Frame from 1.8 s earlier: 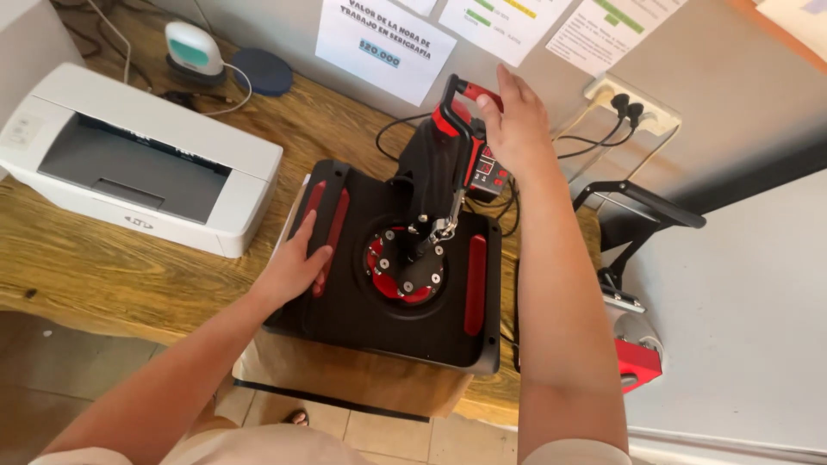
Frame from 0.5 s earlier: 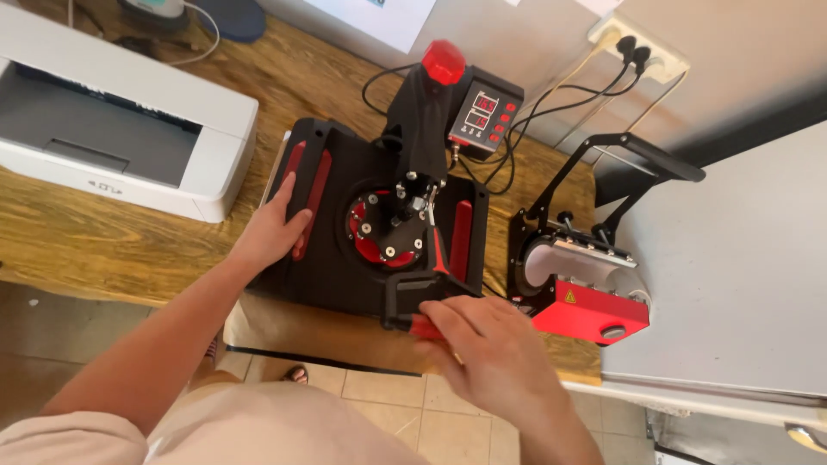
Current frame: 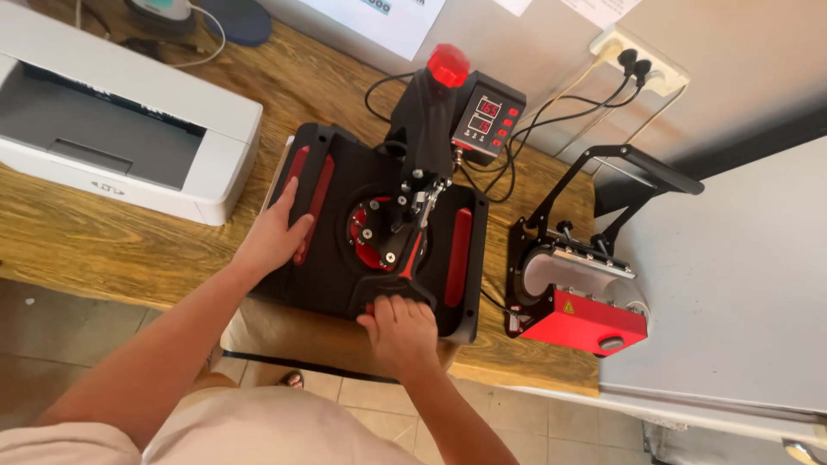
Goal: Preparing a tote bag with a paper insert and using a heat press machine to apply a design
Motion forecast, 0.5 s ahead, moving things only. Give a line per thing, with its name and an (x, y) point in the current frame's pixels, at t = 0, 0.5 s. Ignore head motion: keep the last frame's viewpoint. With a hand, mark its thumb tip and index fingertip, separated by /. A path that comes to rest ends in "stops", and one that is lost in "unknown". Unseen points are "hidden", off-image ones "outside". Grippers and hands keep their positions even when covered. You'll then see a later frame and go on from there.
right hand: (359, 319)/(380, 302) (489, 171)/(509, 143)

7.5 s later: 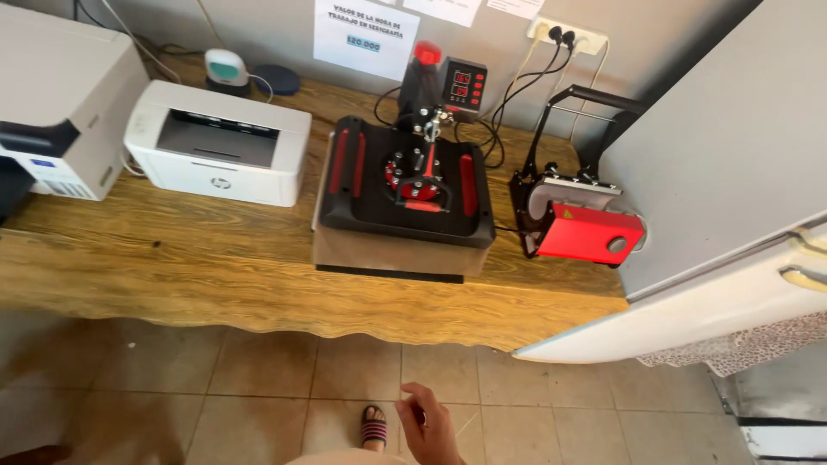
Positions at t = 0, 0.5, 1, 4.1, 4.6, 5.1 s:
right hand: (401, 403)/(403, 389) (489, 328)/(488, 316) (483, 291)/(476, 279) unknown

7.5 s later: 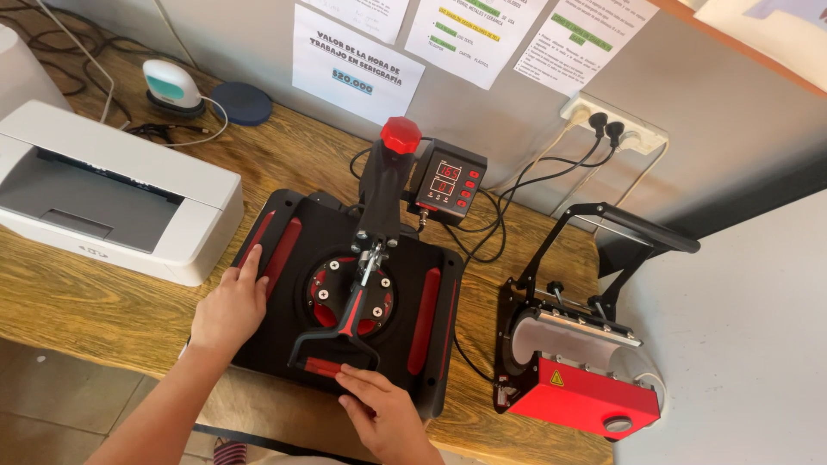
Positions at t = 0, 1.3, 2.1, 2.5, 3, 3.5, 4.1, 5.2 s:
black and red swing-arm heat press: (351, 284) (351, 284) (342, 277) (342, 271) (390, 281) (457, 239) (462, 223) (467, 229)
brown protective sheet: (287, 411) (287, 411) (287, 411) (287, 411) (287, 411) (287, 411) (318, 321) (85, 184)
left hand: (265, 283)/(256, 248) (270, 279)/(260, 243) (269, 280)/(261, 236) (266, 272)/(258, 239) (303, 330)/(321, 298) (200, 366)/(190, 359) (200, 358)/(177, 373) (27, 172)/(34, 175)
right hand: (342, 400)/(335, 375) (416, 263)/(418, 261) (302, 406)/(332, 392) (418, 135)/(446, 131) (340, 239)/(342, 207) (448, 310)/(448, 286) (479, 294)/(477, 269) (368, 408)/(379, 376)

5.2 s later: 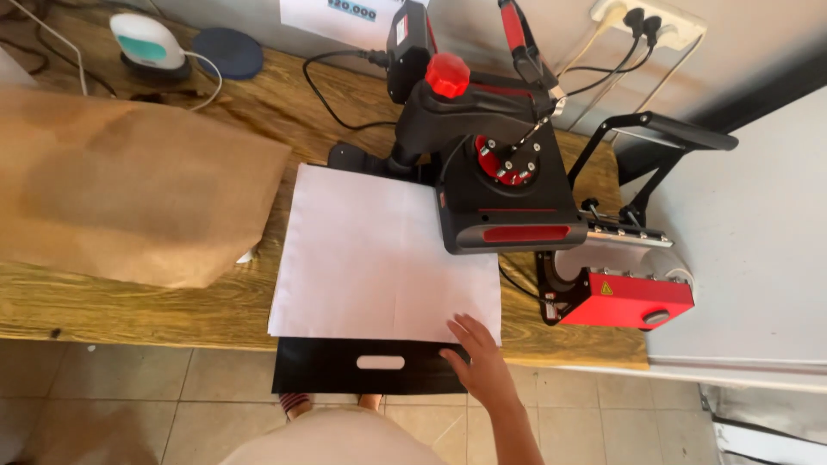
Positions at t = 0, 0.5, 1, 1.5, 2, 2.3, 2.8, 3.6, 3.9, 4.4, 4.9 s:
white cover paper: (446, 278) (444, 273) (381, 256) (368, 240) (377, 202) (423, 183) (395, 188) outside hidden hidden hidden
white cover paper: (342, 254) (342, 254) (342, 254) (296, 263) (346, 240) (402, 240) (403, 229) outside hidden hidden hidden
black tote bag with blue design: (372, 355) (372, 355) (372, 355) (372, 355) (372, 355) (359, 333) outside hidden hidden hidden hidden
left hand: (47, 185)/(53, 186) (275, 326)/(266, 293) (285, 330)/(276, 301) (288, 316)/(276, 295) (294, 344)/(273, 337) (315, 348)/(328, 310) (268, 395)/(267, 296) unknown
right hand: (444, 353)/(449, 323) (457, 326)/(447, 312) (346, 345)/(349, 319) (327, 327)/(332, 292) (406, 244)/(411, 230) (462, 230)/(463, 215) (426, 272)/(425, 260) outside outside outside unknown

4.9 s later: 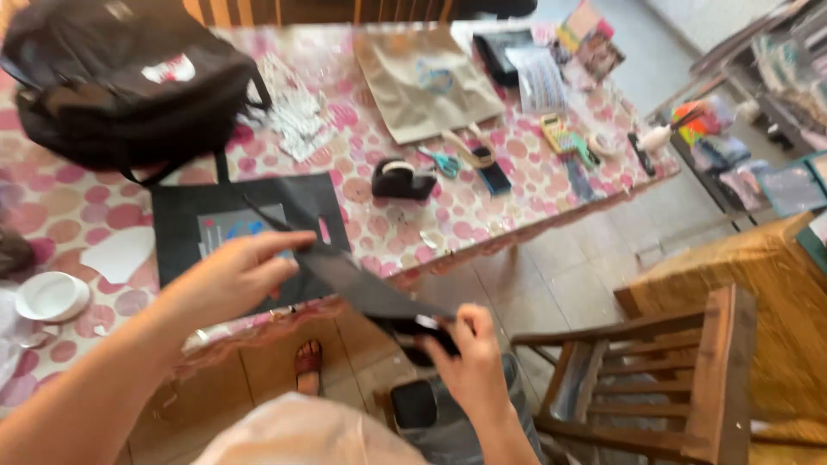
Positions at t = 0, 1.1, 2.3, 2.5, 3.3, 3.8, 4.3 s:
black tote bag with blue design: (362, 287) (424, 79) (409, 103) stops
white paper insert: hidden (508, 125) (488, 193) (441, 217) (398, 241) (388, 247) (384, 227)
black tote bag with blue design: (246, 232) (246, 232) (242, 238) (241, 233) (228, 218) (222, 211) (233, 222)
left hand: (291, 263)/(314, 239) (415, 147)/(413, 128) (342, 265)/(331, 251) (337, 260)/(331, 252) (305, 266)/(311, 245) (279, 266)/(295, 238) (290, 286)/(311, 258)
right hand: (428, 335)/(442, 319) (537, 129)/(534, 121) (525, 218)/(527, 214) (492, 225)/(494, 219) (450, 230)/(447, 227) (436, 229)/(433, 228) (427, 216)/(424, 215)

